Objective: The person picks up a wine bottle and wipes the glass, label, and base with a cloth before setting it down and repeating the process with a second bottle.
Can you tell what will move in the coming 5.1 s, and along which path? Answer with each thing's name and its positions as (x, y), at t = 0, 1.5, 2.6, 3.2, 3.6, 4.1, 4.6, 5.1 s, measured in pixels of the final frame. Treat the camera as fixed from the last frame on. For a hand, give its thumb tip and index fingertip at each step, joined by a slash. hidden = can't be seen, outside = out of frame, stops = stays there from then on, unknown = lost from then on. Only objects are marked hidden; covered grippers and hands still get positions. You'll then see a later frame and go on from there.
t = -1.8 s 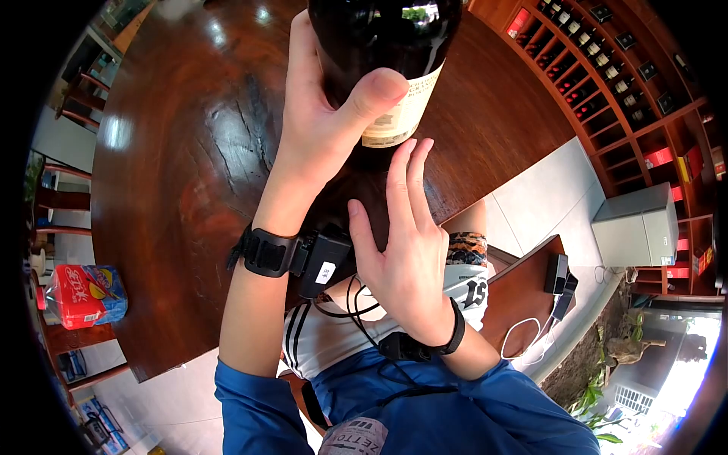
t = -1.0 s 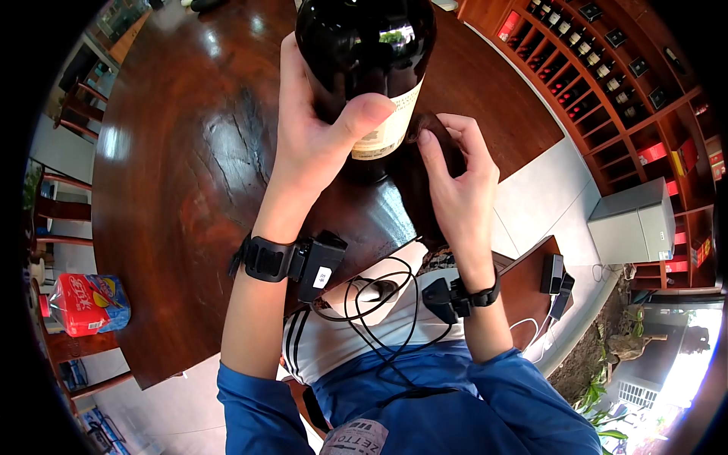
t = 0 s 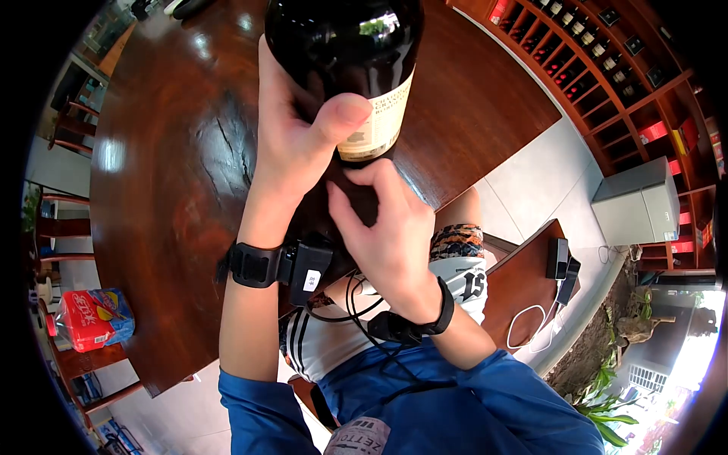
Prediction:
wine bottle with bright red foil and cream label: (350, 68) (353, 61) (348, 16) (365, 34) (360, 33) (353, 27) (362, 23) (372, 37)
dark brown cloth: (355, 199) (421, 175) outside (630, 49) outside outside (435, 31) outside
left hand: (365, 111)/(314, 14) (339, 109)/(334, 23) (406, 113)/outside (366, 122)/(347, 9) (393, 103)/(360, 11) (377, 117)/(342, 5) (388, 118)/outside (376, 131)/(352, 34)
right hand: (336, 186)/(355, 176) (419, 153)/(434, 144) unknown

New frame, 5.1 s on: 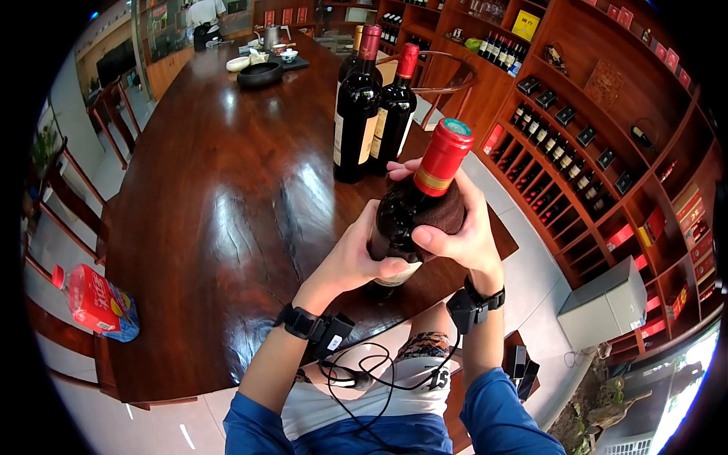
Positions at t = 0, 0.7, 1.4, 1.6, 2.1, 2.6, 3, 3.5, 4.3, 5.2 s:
wine bottle with bright red foil and cream label: (409, 216) (409, 201) (409, 209) (408, 209) (400, 219) (394, 220) (386, 224) (403, 215) (313, 238) (292, 243)
dark brown cloth: (441, 214) (434, 206) (443, 203) (441, 211) (444, 202) (438, 209) (448, 209) (421, 225) (407, 250) (370, 291)
left hand: (408, 264)/(397, 205) (417, 263)/(389, 195) (431, 272)/(380, 196) (431, 263)/(384, 197) (406, 284)/(375, 208) (421, 272)/(365, 198) (390, 283)/(365, 194) (429, 190)/(410, 136) (252, 165)/(249, 165) (236, 177)/(235, 187)
right hand: (406, 237)/(411, 162) (398, 209)/(432, 162) (412, 208)/(419, 166) (409, 215)/(423, 173) (441, 221)/(389, 178) (404, 218)/(406, 178) (424, 198)/(423, 176) (414, 212)/(420, 201) (401, 241)/(405, 232) (351, 295)/(347, 286)

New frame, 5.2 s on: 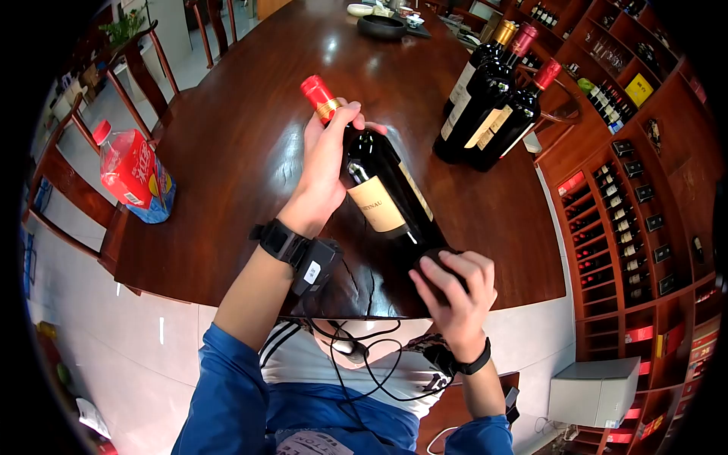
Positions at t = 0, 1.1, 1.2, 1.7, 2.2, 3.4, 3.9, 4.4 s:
wine bottle with bright red foil and cream label: (387, 191) (380, 184) (378, 181) (380, 196) (388, 201) (398, 220) stops
dark brown cloth: (444, 273) (436, 244) (427, 222) (400, 179) (460, 273) (460, 300) (464, 300) (478, 302)
left hand: (357, 101)/(350, 110) (362, 101)/(354, 113) (360, 102)/(355, 110) (366, 113)/(361, 119) (365, 115)/(361, 131) (363, 124)/(358, 138) (352, 121)/(350, 142) (357, 123)/(359, 142)
right hand: (420, 269)/(426, 259) (417, 221)/(430, 216) (404, 199)/(419, 192) (377, 169)/(388, 161) (442, 255)/(452, 247) (464, 285)/(466, 279) (457, 284)/(470, 278) (461, 288)/(480, 279)

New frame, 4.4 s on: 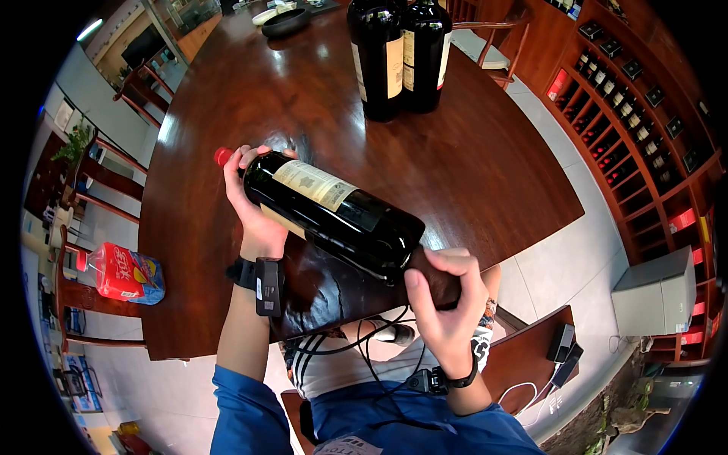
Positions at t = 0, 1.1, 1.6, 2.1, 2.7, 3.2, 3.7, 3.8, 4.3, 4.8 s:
wine bottle with bright red foil and cream label: (326, 213) (300, 193) (323, 72) (274, 61) (302, 49) (306, 52) (306, 49) (304, 49) (295, 41) (295, 41)
dark brown cloth: (435, 282) (440, 243) (440, 254) (437, 253) (438, 248) (438, 246) (440, 248) stops
wine bottle with maroon foil: (378, 59) (378, 59) (378, 59) (378, 59) (378, 59) (378, 59) (378, 59) (378, 59) (378, 59) (377, 44)
left hand: (236, 148)/(246, 165) (182, 119)/(188, 118) outside outside outside outside outside outside outside outside
right hand: (406, 271)/(426, 254) (436, 229)/(435, 200) (441, 230)/(440, 208) (438, 232)/(436, 210) (435, 232)/(434, 210) (433, 234)/(433, 211) (434, 234)/(435, 210) stops

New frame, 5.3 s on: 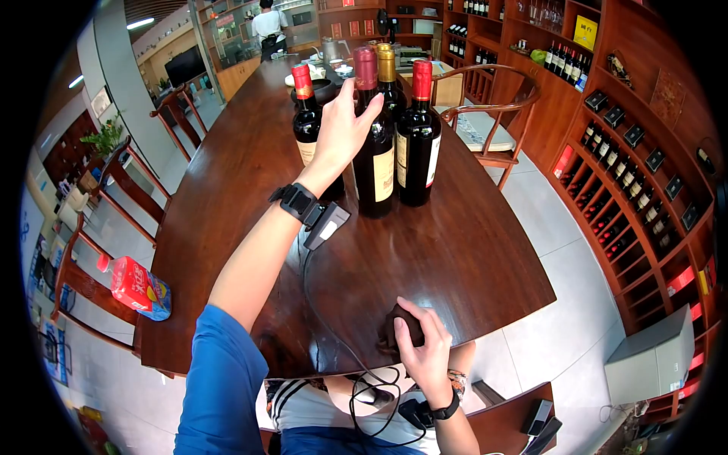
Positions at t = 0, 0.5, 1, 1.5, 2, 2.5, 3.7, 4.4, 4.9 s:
dark brown cloth: (400, 328) (397, 330) (408, 325) (412, 311) (430, 274) (404, 196) (282, 203) (257, 214) (269, 192)
wine bottle with maroon foil: (372, 150) (362, 183) (336, 223) (348, 218) (350, 233) (344, 235) (345, 237) (354, 254) (333, 216)
left hand: (382, 94)/(364, 85) (363, 127)/(363, 106) (316, 190)/(331, 147) (344, 266)/(296, 203) (305, 280)/(310, 223) (299, 269)/(311, 223) (309, 292)/(291, 236) (320, 299)/(305, 237) (324, 263)/(282, 217)
right hand: (398, 317)/(403, 298) (399, 316)/(404, 299) (433, 303)/(430, 285) (426, 304)/(436, 268) (451, 243)/(412, 233) (403, 176)/(387, 174) (273, 168)/(255, 181) (266, 257)/(243, 210) (238, 206)/(252, 174)

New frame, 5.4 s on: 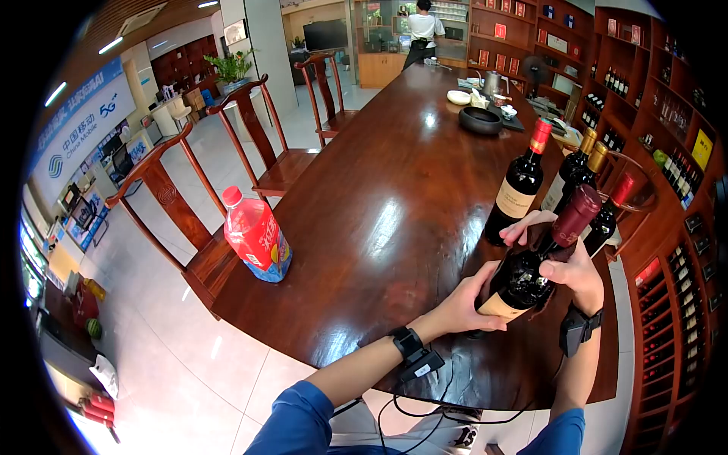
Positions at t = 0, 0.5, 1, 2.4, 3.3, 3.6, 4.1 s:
dark brown cloth: (544, 245) (542, 241) (553, 254) (547, 252) (555, 250) (557, 250) (565, 244)
wine bottle with maroon foil: (523, 276) (511, 257) (520, 278) (535, 288) (536, 281) (533, 273) (533, 261)
left hand: (506, 326)/(507, 261) (512, 304)/(494, 251) (497, 314)/(505, 262) (487, 315)/(505, 284) (514, 339)/(520, 276) (520, 329)/(502, 258) (518, 315)/(505, 254)
right hand: (537, 271)/(520, 222) (523, 237)/(525, 216) (545, 279)/(524, 229) (572, 285)/(537, 247) (560, 283)/(532, 233) (537, 254)/(533, 218) (544, 230)/(556, 201)

